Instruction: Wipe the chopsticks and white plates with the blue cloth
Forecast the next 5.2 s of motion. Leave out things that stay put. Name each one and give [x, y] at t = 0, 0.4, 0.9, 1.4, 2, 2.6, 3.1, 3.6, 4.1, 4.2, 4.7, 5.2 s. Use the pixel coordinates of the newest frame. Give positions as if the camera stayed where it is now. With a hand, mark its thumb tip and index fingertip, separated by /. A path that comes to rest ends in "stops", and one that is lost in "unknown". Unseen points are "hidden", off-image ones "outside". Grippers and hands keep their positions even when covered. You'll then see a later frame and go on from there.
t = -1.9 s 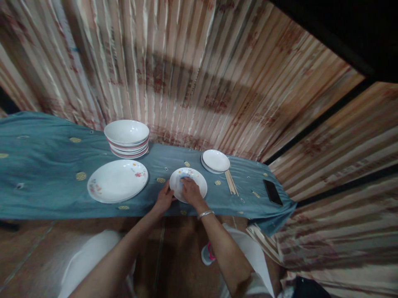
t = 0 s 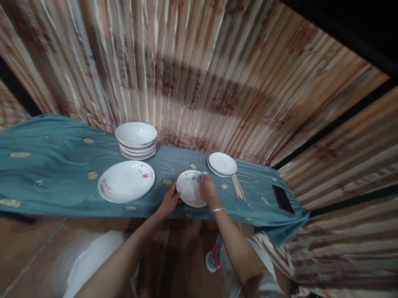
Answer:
light blue cloth: [200, 178] [196, 173] [180, 180] [178, 184] [186, 199] [200, 197] [204, 182] [197, 175] [189, 176] [188, 176] [183, 184] [197, 197]
right hand: [203, 181]/[200, 177] [195, 178]/[195, 171] [183, 180]/[181, 173] [179, 188]/[174, 184] [188, 200]/[183, 202] [206, 198]/[200, 198] [207, 188]/[203, 188] [199, 181]/[195, 176] [189, 182]/[186, 174] [188, 183]/[185, 175] [183, 191]/[176, 186] [201, 202]/[194, 200]

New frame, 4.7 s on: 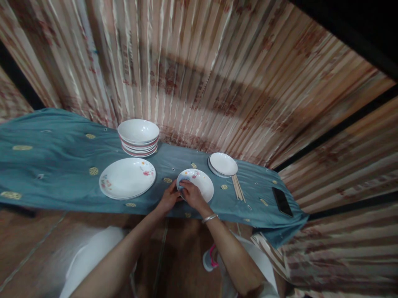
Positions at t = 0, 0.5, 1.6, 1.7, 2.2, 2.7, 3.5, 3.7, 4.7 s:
small white floral plate: [196, 186] [195, 186] [204, 182] [205, 182] [205, 182] [200, 182] [187, 181] stops
light blue cloth: [183, 183] [197, 197] [226, 185] [221, 183] [195, 169] [206, 163] [202, 175] [200, 178] [193, 198]
right hand: [184, 190]/[176, 184] [201, 202]/[193, 200] [231, 184]/[228, 177] [221, 183]/[219, 174] [197, 175]/[193, 165] [211, 166]/[206, 159] [203, 178]/[201, 173] [201, 182]/[200, 175] [187, 210]/[195, 194]

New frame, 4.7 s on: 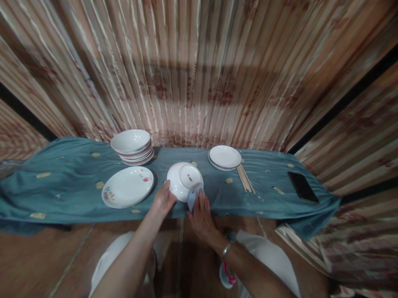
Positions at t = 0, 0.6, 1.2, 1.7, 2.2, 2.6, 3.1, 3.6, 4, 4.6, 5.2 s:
small white floral plate: [185, 181] [189, 178] [197, 178] [194, 180] [194, 179] [192, 178] [188, 180] [187, 180] [187, 179] [190, 178] [194, 175]
light blue cloth: [193, 197] [178, 190] [182, 170] [200, 160] [209, 163] [211, 169] [206, 180] [197, 195] [191, 198] [179, 189] [180, 177]
left hand: [170, 180]/[175, 175] [176, 181]/[178, 177] [176, 174]/[182, 171] [184, 176]/[188, 177] [182, 176]/[185, 176] [177, 177]/[181, 172] [172, 178]/[177, 173] [171, 179]/[176, 174] [171, 179]/[176, 174] [169, 179]/[180, 176] [172, 175]/[180, 174]
right hand: [190, 210]/[194, 193] [182, 202]/[175, 191] [184, 181]/[182, 169] [202, 168]/[202, 159] [211, 168]/[210, 162] [211, 174]/[209, 171] [206, 186]/[203, 186] [199, 203]/[199, 192] [194, 212]/[194, 195] [183, 202]/[177, 190] [181, 189]/[178, 176]

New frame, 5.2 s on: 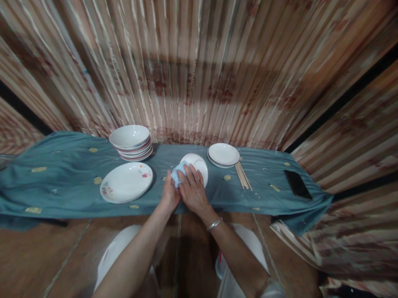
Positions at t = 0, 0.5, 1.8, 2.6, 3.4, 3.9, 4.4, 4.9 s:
small white floral plate: [193, 171] [198, 171] [199, 175] [186, 181] stops
light blue cloth: [179, 173] [189, 166] [214, 167] [203, 181] [188, 187] [184, 174] [187, 172] [199, 177]
left hand: [171, 171]/[180, 170] [190, 176]/[193, 172] [191, 178]/[190, 178] [172, 179]/[175, 173] [180, 181]/[179, 173] [184, 182]/[181, 172] stops
right hand: [181, 185]/[177, 172] [192, 176]/[189, 164] [215, 170]/[211, 175] [203, 189]/[202, 181] [192, 197]/[190, 183] [184, 184]/[184, 171] [190, 177]/[190, 168] [202, 184]/[197, 178]

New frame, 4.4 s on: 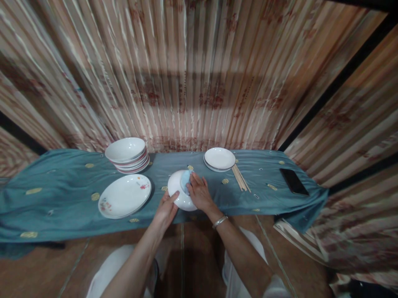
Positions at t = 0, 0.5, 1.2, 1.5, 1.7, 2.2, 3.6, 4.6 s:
small white floral plate: [185, 190] [186, 190] [188, 187] [189, 187] [189, 188] [188, 188] [187, 189] [193, 188]
light blue cloth: [185, 180] [197, 184] [182, 192] [182, 183] [185, 179] [196, 175] [187, 197] [199, 178]
left hand: [182, 190]/[178, 181] [181, 190]/[179, 183] [184, 190]/[181, 184] [187, 192]/[184, 183] [188, 191]/[185, 181] [187, 191]/[185, 181] [184, 188]/[179, 183] [196, 193]/[192, 185]
right hand: [188, 185]/[188, 175] [200, 190]/[195, 185] [188, 201]/[182, 186] [188, 192]/[181, 179] [191, 185]/[183, 173] [201, 178]/[196, 170] [196, 209]/[189, 192] [202, 184]/[199, 169]

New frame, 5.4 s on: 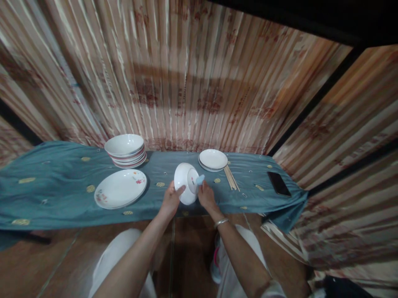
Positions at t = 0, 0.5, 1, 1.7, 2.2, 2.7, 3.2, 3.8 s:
small white floral plate: [187, 184] [187, 176] [191, 185] [191, 190] stops
light blue cloth: [200, 180] [194, 196] [214, 178] [204, 184] [191, 175] [173, 182] [175, 202] [203, 210]
left hand: [187, 185]/[184, 177] [190, 186]/[188, 182] [190, 199]/[199, 194] [181, 200]/[171, 185] [177, 200]/[176, 193] [174, 202]/[175, 194] [170, 203]/[172, 196] [178, 198]/[175, 194]
right hand: [200, 186]/[199, 181] [195, 191]/[192, 195] [214, 181]/[212, 183] [210, 186]/[208, 182] [195, 177]/[192, 174] [180, 186]/[170, 182] [183, 204]/[170, 205] [209, 206]/[200, 209]

